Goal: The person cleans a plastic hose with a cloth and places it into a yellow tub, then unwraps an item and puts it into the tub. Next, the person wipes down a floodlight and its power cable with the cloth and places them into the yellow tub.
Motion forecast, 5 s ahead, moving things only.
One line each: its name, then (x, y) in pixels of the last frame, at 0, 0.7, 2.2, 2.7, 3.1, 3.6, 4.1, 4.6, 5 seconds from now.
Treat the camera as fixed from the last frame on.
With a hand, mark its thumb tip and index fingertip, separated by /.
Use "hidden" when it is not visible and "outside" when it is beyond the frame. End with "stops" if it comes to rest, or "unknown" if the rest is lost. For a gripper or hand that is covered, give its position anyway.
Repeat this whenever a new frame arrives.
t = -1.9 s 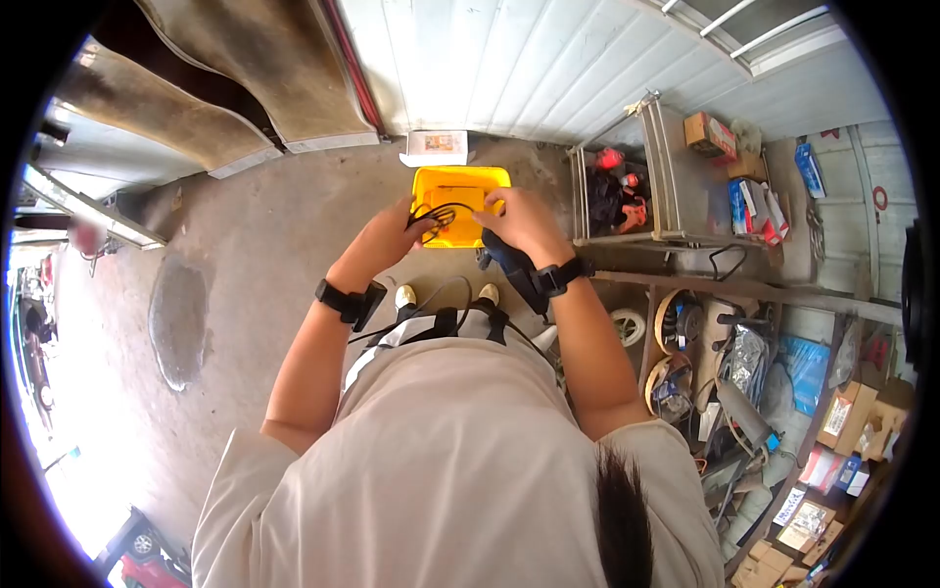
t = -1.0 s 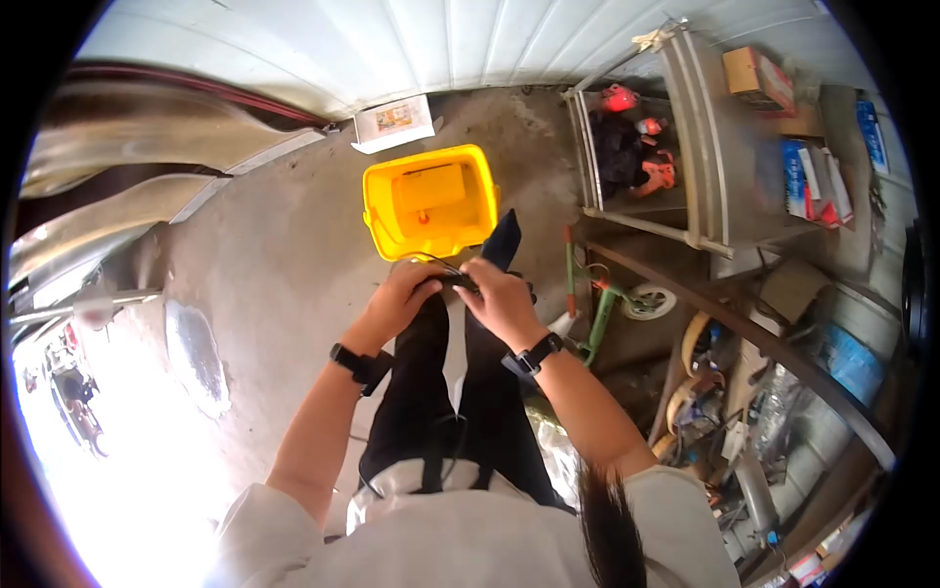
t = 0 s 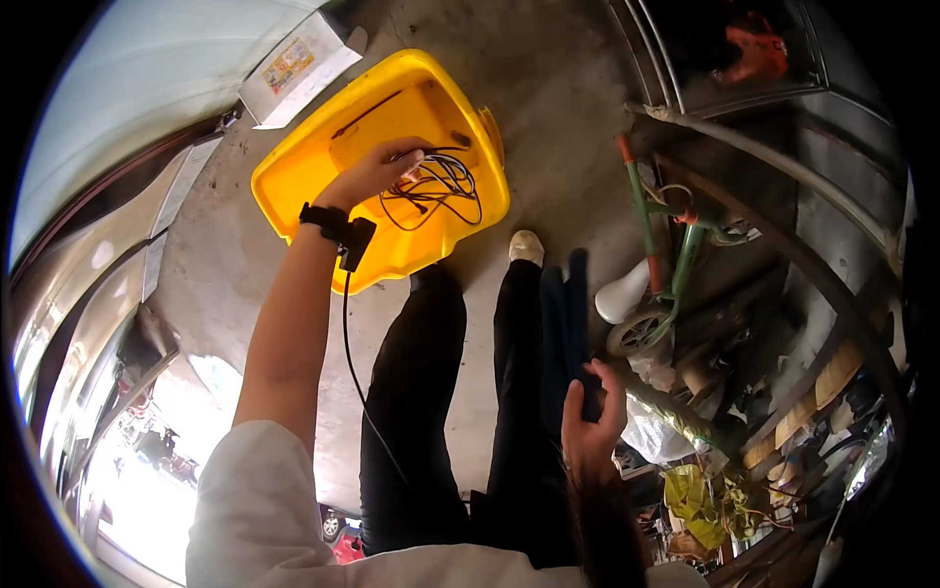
coiled black cable: (435, 184) (450, 161) (438, 165) stops
dark blue cloth: (567, 335) (573, 301) outside hidden hidden hidden hidden (768, 568) outside
left hand: (421, 156)/(430, 154) (438, 170)/(440, 154) outside unknown
right hand: (577, 386)/(593, 365) (591, 339)/(615, 314) outside unknown

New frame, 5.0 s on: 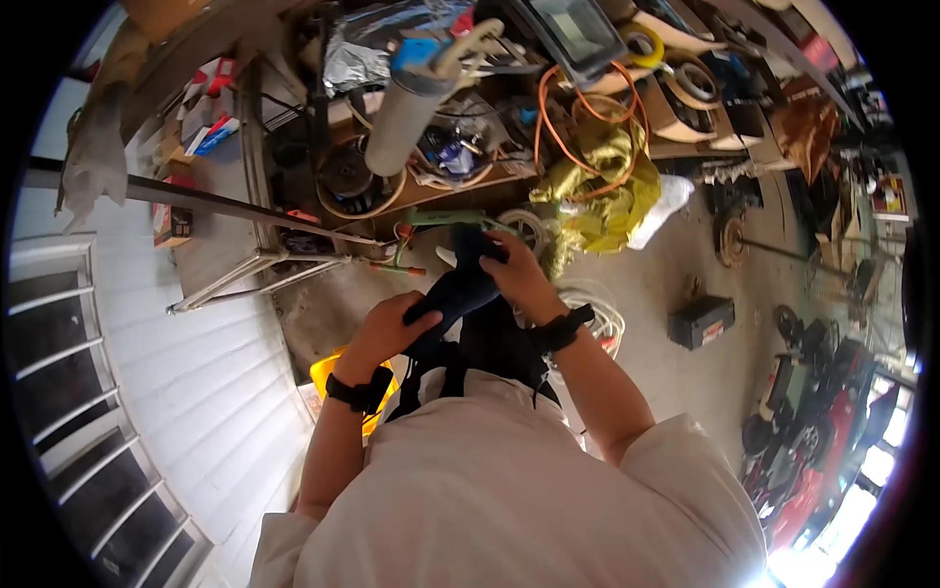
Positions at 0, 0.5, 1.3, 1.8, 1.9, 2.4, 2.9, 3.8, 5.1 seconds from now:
dark blue cloth: (460, 287) (576, 338) (636, 396) (690, 428) (673, 434) (645, 398) (535, 396) (330, 566) (263, 539)
clear plastic hose with orange connector: (593, 320) (593, 320) (593, 320) (593, 320) (590, 336) (603, 364) (478, 417) (372, 523) (328, 459)
left hand: (438, 319)/(425, 300) (533, 401)/(533, 366) (548, 411)/(550, 383) (600, 369)/(584, 352) (603, 358)/(597, 358) (603, 427)/(598, 428) (518, 522)/(512, 524) (342, 549)/(346, 542) (388, 475)/(371, 467)
right hand: (482, 261)/(485, 234) (622, 329)/(608, 308) (714, 356)/(708, 343) (697, 437)/(696, 436) (686, 437)/(686, 436) (638, 385)/(642, 385) (514, 399)/(519, 394) (327, 574)/(315, 563) (271, 541)/(256, 532)

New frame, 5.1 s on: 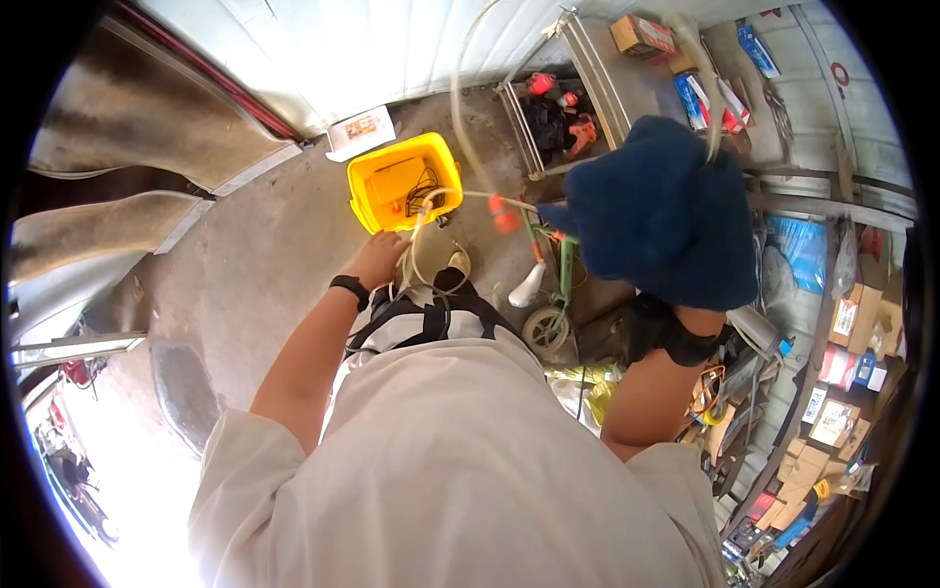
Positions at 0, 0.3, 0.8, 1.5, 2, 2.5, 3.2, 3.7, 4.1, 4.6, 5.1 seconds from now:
dark blue cloth: (661, 216) (627, 247) (615, 212) (420, 219) (395, 196) (418, 210) (480, 183) (403, 250) (394, 228) (462, 199) (376, 244)
clear plastic hose with orange connector: (477, 206) (456, 194) (428, 203) (457, 122) (385, 230) (429, 316) (279, 134) (303, 273) (324, 265) (283, 286) (336, 319)
left hand: (398, 265)/(408, 241) (395, 182)/(386, 147) (335, 178)/(351, 203) (360, 246)/(352, 222) (354, 237)/(318, 207) (420, 261)/(406, 250) (245, 324)/(245, 313) (312, 293)/(301, 284) (348, 256)/(341, 230) (333, 273)/(330, 277) (338, 262)/(337, 261)
right hand: (649, 224)/(639, 184) (589, 238)/(580, 200) (622, 217)/(621, 193) (407, 173)/(401, 188) (435, 129)/(398, 138) (460, 149)/(439, 155) (488, 146)/(492, 147) (402, 181)/(385, 186) (383, 203)/(375, 202) (445, 207)/(428, 201) (382, 260)/(386, 258)

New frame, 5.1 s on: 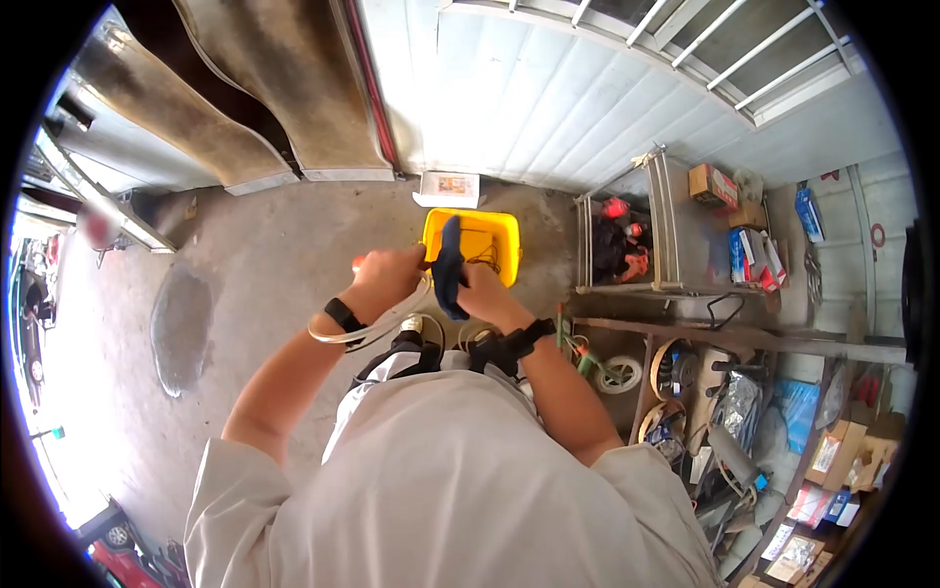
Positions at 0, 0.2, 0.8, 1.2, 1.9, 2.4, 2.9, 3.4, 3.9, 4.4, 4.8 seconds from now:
dark blue cloth: (449, 269) (489, 286) (442, 270) (458, 275) (468, 291) (459, 278) (469, 288) (471, 284) (440, 297) (497, 298) (552, 307)
clear plastic hose with orange connector: (385, 313) (371, 241) (378, 255) (393, 243) (401, 260) (406, 224) (375, 235) (382, 313) (383, 296) (290, 252) (276, 272)
left hand: (415, 266)/(413, 267) (361, 224)/(357, 218) (435, 251)/(430, 243) (440, 238)/(449, 224) (418, 235)/(434, 231) (424, 255)/(444, 264) (398, 277)/(416, 270) (399, 314)/(413, 297) (333, 245)/(338, 247) (168, 189)/(181, 185) (147, 207)/(154, 206)
right hand: (449, 282)/(450, 285) (490, 278)/(483, 282) (451, 283)/(445, 278) (450, 283)/(458, 267) (465, 279)/(465, 281) (456, 283)/(483, 252) (469, 270)/(473, 259) (475, 261)/(480, 252) (443, 294)/(436, 279) (502, 308)/(490, 287) (568, 309)/(562, 287)

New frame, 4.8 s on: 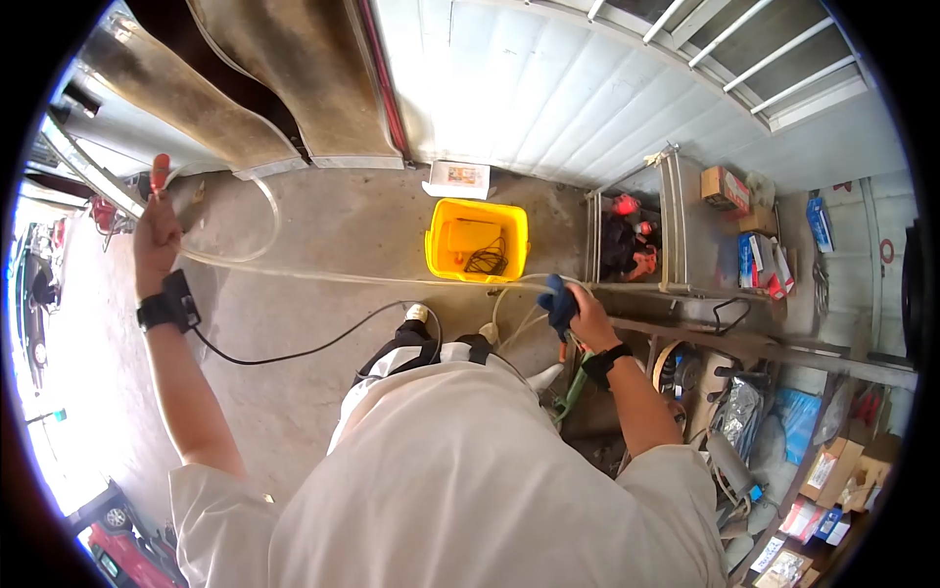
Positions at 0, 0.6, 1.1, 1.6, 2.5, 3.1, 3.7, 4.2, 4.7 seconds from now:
dark blue cloth: (558, 304) (621, 206) (645, 287) (573, 294) (585, 433) (399, 372) (412, 458) (424, 449) (436, 414)
clear plastic hose with orange connector: (279, 262) (507, 265) (381, 216) (376, 305) (370, 366) (359, 377) (291, 379) (312, 375) (194, 345)
left hand: (151, 195)/(158, 194) (439, 185)/(432, 198) (151, 160)/(163, 167) (289, 151)/(294, 161) (328, 324)/(318, 332) (316, 403)/(323, 413) (243, 351)/(255, 349) (272, 386)/(265, 386) (115, 337)/(118, 360)
right hand: (574, 308)/(568, 285) (640, 200)/(655, 174) (671, 288)/(666, 264) (591, 295)/(606, 272) (628, 445)/(632, 419) (424, 357)/(437, 347) (364, 419)/(387, 436) (389, 404)/(403, 404) (445, 393)/(447, 388)

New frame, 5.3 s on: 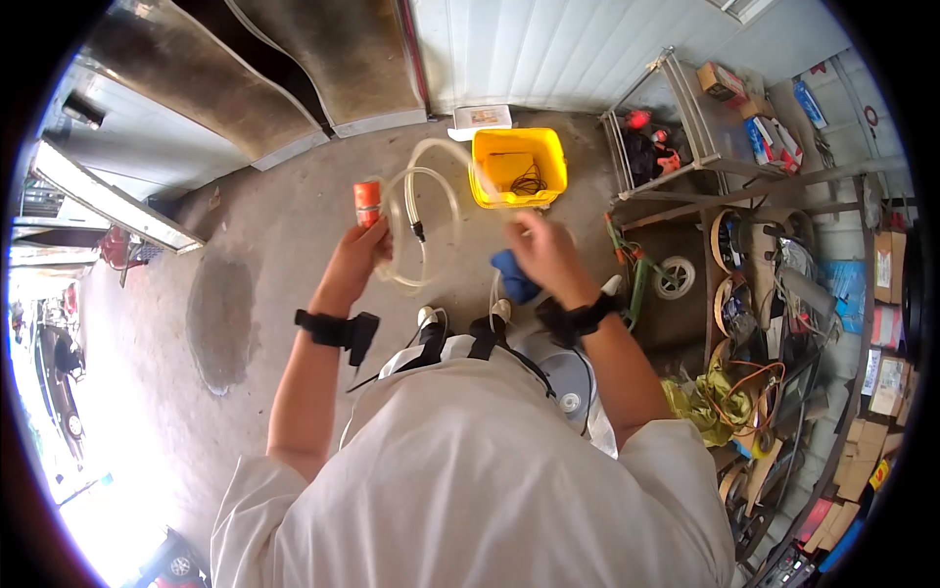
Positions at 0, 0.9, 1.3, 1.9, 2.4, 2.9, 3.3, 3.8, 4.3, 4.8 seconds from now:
dark blue cloth: (515, 275) (494, 205) (437, 234) (442, 253) (520, 267) (503, 259) (516, 287) (598, 263) (565, 225) (537, 174)
clear plastic hose with orange connector: (421, 213) (418, 242) (406, 222) (363, 200) (199, 237) (327, 261) (266, 213) (231, 284) (299, 263) (402, 258)
left hand: (378, 219)/(392, 231) (411, 220)/(431, 232) (379, 181)/(404, 175) (281, 181)/(306, 182) (89, 249)/(96, 248) (242, 215)/(257, 215) (168, 170)/(168, 185) (44, 268)/(47, 263) (222, 238)/(225, 243) (379, 248)/(369, 246)
right hand: (508, 228)/(514, 226) (527, 213)/(493, 207) (417, 249)/(407, 222) (421, 258)/(425, 245) (536, 262)/(533, 249) (530, 249)/(528, 227) (542, 270)/(535, 261) (620, 262)/(615, 251) (584, 221)/(581, 197) (555, 163)/(544, 134)

